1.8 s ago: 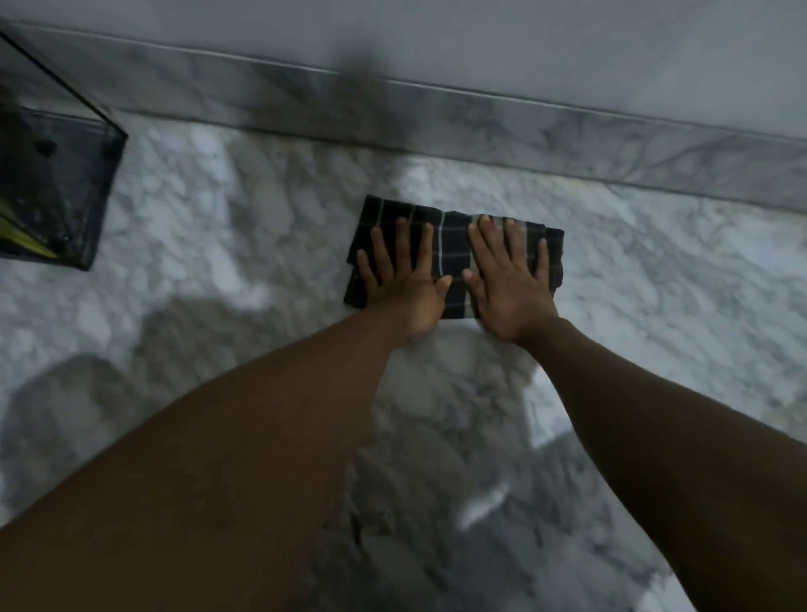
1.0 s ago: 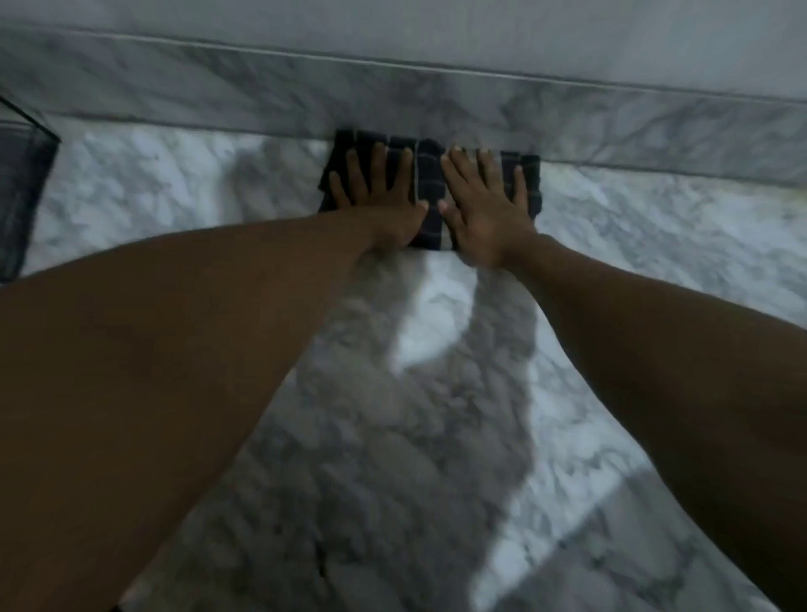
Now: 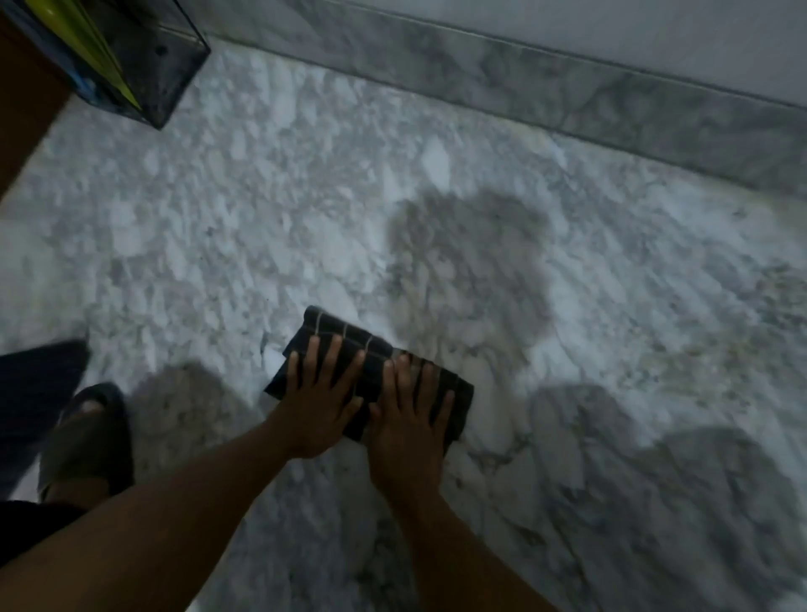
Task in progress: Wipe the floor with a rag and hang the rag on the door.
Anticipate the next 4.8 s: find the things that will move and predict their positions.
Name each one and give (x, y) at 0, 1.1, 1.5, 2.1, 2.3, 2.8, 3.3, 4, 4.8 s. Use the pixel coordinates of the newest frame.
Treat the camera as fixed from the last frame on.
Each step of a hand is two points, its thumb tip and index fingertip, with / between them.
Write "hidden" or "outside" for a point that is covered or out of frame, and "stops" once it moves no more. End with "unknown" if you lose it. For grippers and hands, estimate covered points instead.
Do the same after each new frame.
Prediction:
dark plaid rag: (371, 381) (507, 174) (553, 162) (524, 303) (503, 362) (552, 431) (633, 311) (706, 210) (598, 379)
left hand: (357, 391)/(354, 350) (505, 184)/(492, 148) (549, 175)/(549, 137) (515, 319)/(520, 272) (495, 379)/(491, 330) (553, 450)/(545, 389) (633, 330)/(623, 274) (704, 230)/(705, 182) (591, 402)/(594, 346)
right hand: (378, 404)/(394, 364) (518, 180)/(525, 146) (565, 178)/(579, 147) (532, 324)/(556, 289) (512, 386)/(532, 348) (567, 453)/(582, 409) (652, 321)/(669, 283) (724, 217)/(737, 186) (610, 396)/(639, 362)

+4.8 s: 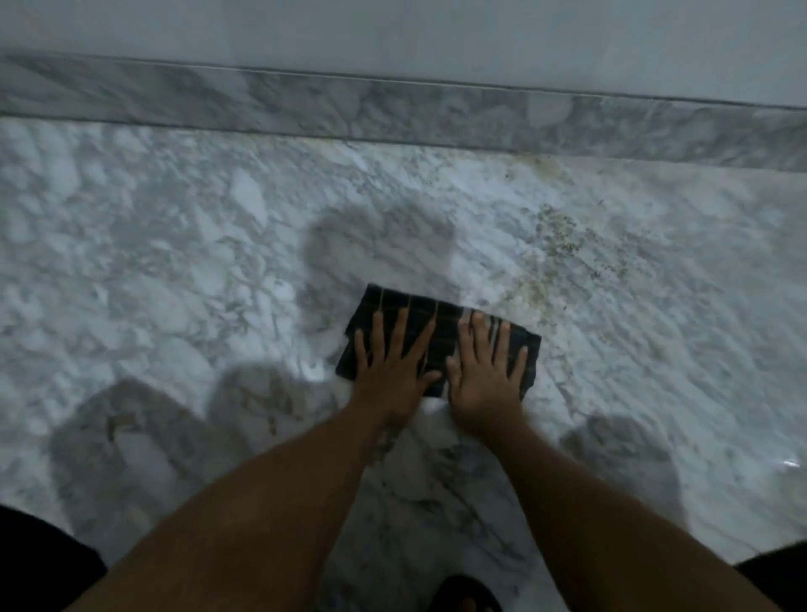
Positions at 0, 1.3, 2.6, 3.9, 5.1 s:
dark plaid rag: (440, 344) (361, 458) hidden hidden hidden
left hand: (440, 366)/(428, 318) (329, 440)/(329, 431) unknown
right hand: (453, 356)/(468, 319) (408, 439)/(409, 427) unknown

